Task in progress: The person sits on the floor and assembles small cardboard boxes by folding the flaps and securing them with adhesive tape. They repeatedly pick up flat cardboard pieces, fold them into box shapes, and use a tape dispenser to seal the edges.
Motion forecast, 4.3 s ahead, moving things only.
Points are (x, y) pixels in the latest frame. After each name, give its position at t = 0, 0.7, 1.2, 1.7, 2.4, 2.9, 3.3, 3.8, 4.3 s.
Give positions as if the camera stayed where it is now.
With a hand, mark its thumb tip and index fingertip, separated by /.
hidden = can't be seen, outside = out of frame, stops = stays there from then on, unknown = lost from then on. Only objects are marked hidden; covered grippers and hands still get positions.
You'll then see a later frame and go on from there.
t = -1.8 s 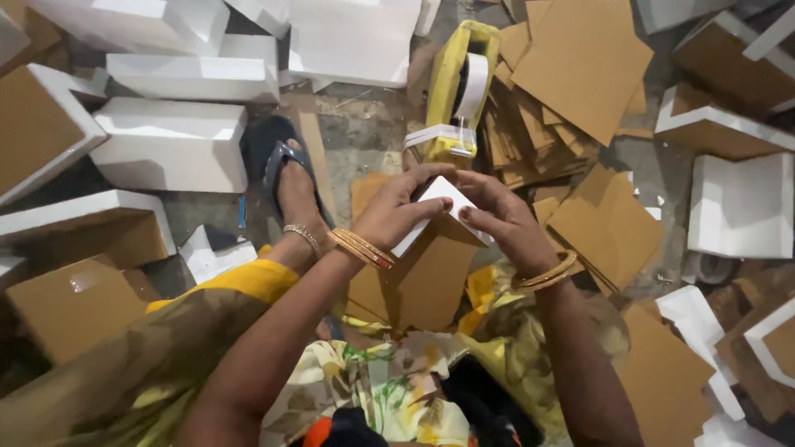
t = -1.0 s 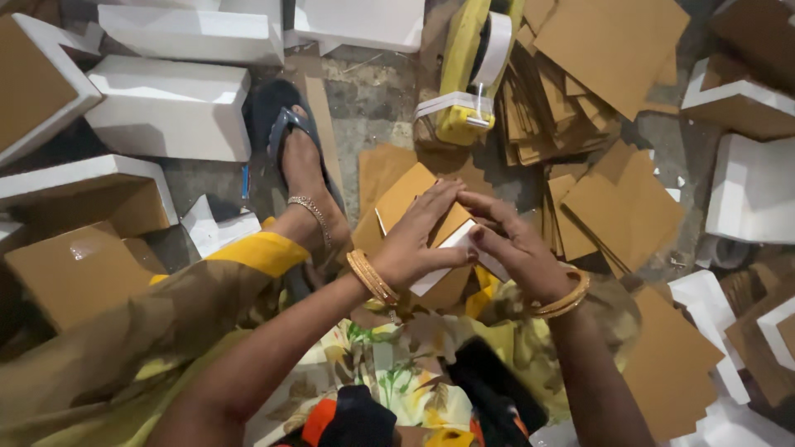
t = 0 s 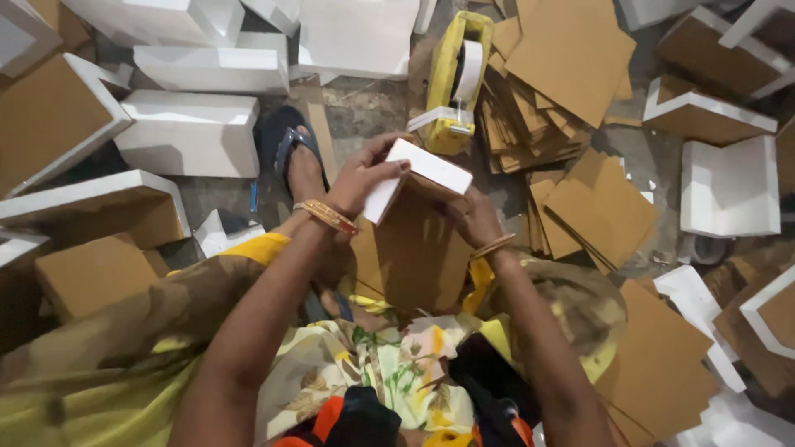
cardboard-lined foam corner piece: (417, 196) (432, 206) (438, 208) (454, 208) (467, 202) (472, 194) (466, 206) (462, 229) (458, 233)
left hand: (401, 169)/(405, 142) (395, 194)/(402, 158) (397, 191)/(407, 165) (417, 193)/(421, 170) (428, 183)/(429, 160) (444, 182)/(433, 156) (425, 196)/(432, 165) (414, 206)/(424, 182) (409, 210)/(418, 191)
right hand: (435, 200)/(440, 176) (470, 198)/(471, 172) (477, 194)/(479, 162) (478, 118)/(471, 122) (439, 200)/(436, 197) (433, 200)/(429, 197) (461, 160)/(482, 124) (447, 172)/(470, 126) (438, 187)/(443, 165)

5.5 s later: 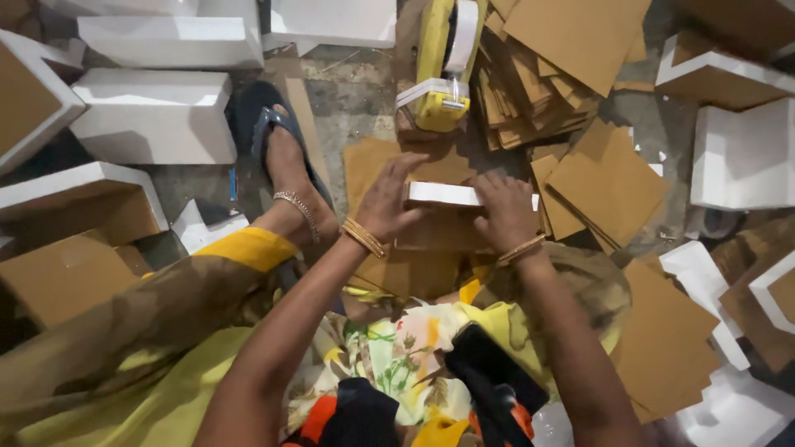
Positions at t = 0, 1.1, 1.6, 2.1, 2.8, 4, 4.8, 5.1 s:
cardboard-lined foam corner piece: (457, 215) (439, 200) (421, 198) (417, 195) (592, 158) hidden hidden hidden
white foam corner piece: (333, 20) (333, 20) (333, 20) (333, 20) (333, 20) (333, 20) (355, 69) (414, 253)
left hand: (422, 208)/(420, 160) (409, 204)/(404, 182) (375, 174)/(380, 158) (385, 182)/(380, 155) (366, 167)/(358, 136) (334, 38)/outside (313, 61)/(289, 39) (395, 237)/(406, 219)
right hand: (478, 219)/(473, 189) (495, 201)/(496, 178) (480, 223)/(501, 171) (460, 228)/(502, 170) (628, 215)/(631, 191) (559, 209)/(595, 164) (553, 204)/(584, 171) (467, 215)/(472, 187)

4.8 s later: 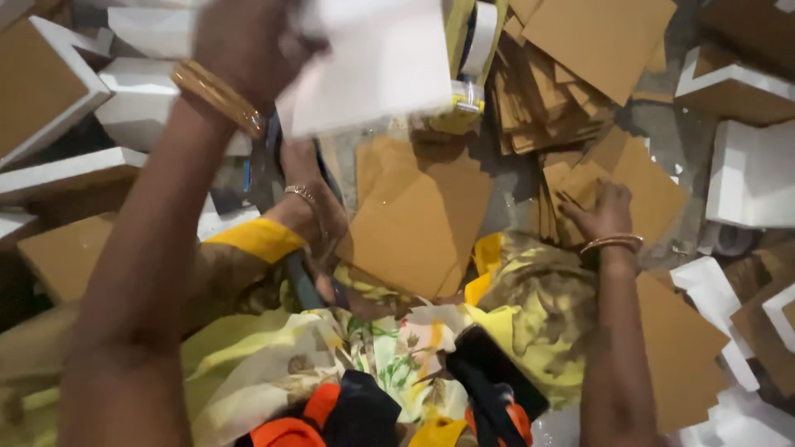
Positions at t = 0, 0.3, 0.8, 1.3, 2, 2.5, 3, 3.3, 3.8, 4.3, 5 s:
white foam corner piece: (366, 62) (416, 248) (416, 251) (418, 248) (433, 191) (432, 188) (447, 194) (444, 194) (446, 193) (441, 190) (442, 178)
brown cardboard sheet: (627, 189) (627, 189) (627, 189) (627, 189) (627, 189) (627, 189) (627, 189) (627, 189) (621, 188) (630, 196) (421, 214)
left hand: (325, 51)/(302, 28) (399, 233)/(411, 216) (404, 239)/(421, 222) (401, 227)/(412, 201) (415, 177)/(414, 153) (406, 157)/(389, 154) (440, 185)/(432, 156) (441, 184)/(436, 160) (444, 184)/(440, 157) (441, 180)/(435, 157) (456, 168)/(433, 164)
right hand: (561, 209)/(595, 177) (473, 215)/(479, 187) (446, 212)/(462, 193) (453, 216)/(453, 199) (464, 188)/(483, 166) (493, 170)/(507, 143) (485, 169)/(492, 147) (534, 170)/(538, 143) (623, 202)/(660, 163) (682, 196)/(684, 184) (442, 195)/(445, 186)

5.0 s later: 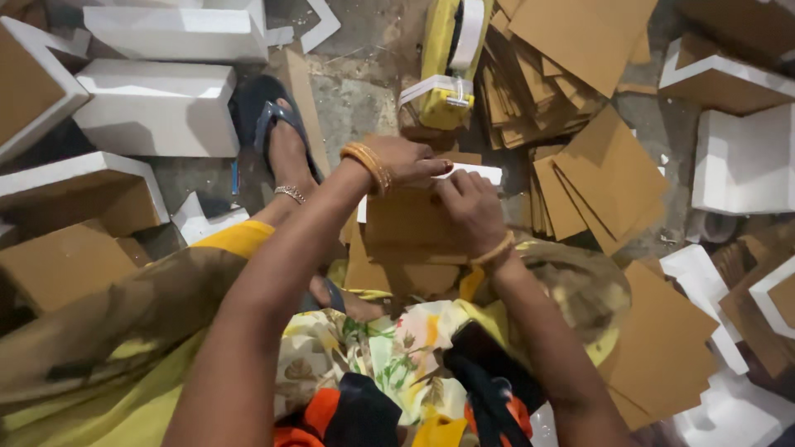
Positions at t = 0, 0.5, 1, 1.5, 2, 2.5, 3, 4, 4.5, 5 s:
brown cardboard sheet: (416, 217) (414, 197) (415, 196) (430, 197) (439, 195) (426, 197) (420, 198) (431, 200) (421, 200) (422, 203)
left hand: (449, 170)/(426, 167) (417, 167)/(425, 150) (419, 178)/(419, 154) (422, 165)/(428, 151) (421, 165)/(426, 150) (401, 164)/(412, 149) (409, 177)/(385, 150) (418, 163)/(424, 149) (377, 179)/(369, 129) (392, 189)/(359, 139)
right hand: (437, 197)/(439, 188) (439, 191)/(440, 162) (428, 230)/(422, 189) (429, 225)/(437, 198) (510, 163)/(495, 139) (456, 179)/(477, 155) (453, 182)/(478, 155) (446, 182)/(479, 160) (446, 182)/(472, 164) (451, 186)/(473, 162)

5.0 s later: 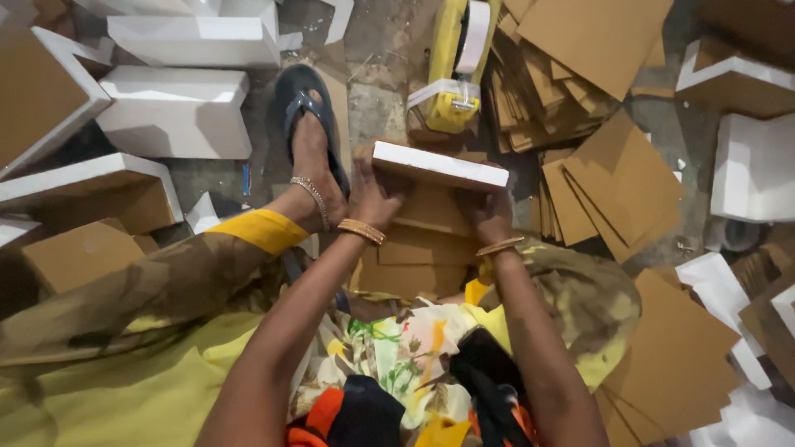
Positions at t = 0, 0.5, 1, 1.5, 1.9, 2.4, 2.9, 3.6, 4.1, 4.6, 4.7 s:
left hand: (401, 193)/(369, 144) (410, 179)/(372, 147) (397, 183)/(392, 155) (421, 173)/(428, 160) (420, 184)/(429, 155) (422, 171)/(427, 158) (423, 169)/(429, 156) (423, 177)/(432, 155) (423, 176)/(432, 156) (423, 173)/(427, 159) (422, 173)/(425, 161)
right hand: (459, 191)/(481, 168) (454, 192)/(486, 161) (457, 190)/(474, 174) (466, 198)/(478, 167) (488, 206)/(487, 171) (538, 173)/(548, 155) (536, 179)/(546, 163) (657, 304)/(684, 286) (602, 176)/(627, 154) (557, 151)/(575, 125) (498, 168)/(508, 140)

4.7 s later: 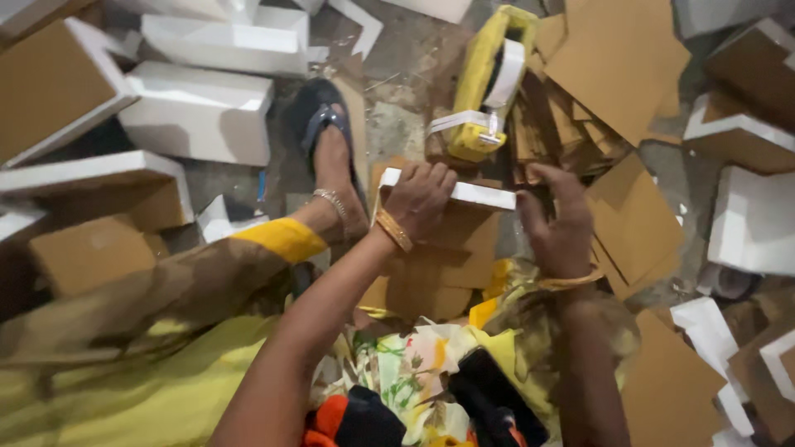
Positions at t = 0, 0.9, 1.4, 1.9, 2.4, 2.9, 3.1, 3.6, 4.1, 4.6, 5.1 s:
right hand: (524, 197)/(538, 172) (507, 195)/(513, 180) (521, 210)/(517, 196) (487, 218)/(501, 188) (492, 223)/(506, 192) (488, 266)/(488, 236) (485, 260)/(483, 225) (519, 127)/(512, 129) (480, 218)/(476, 217) (484, 218)/(494, 204) (498, 171)/(515, 134)

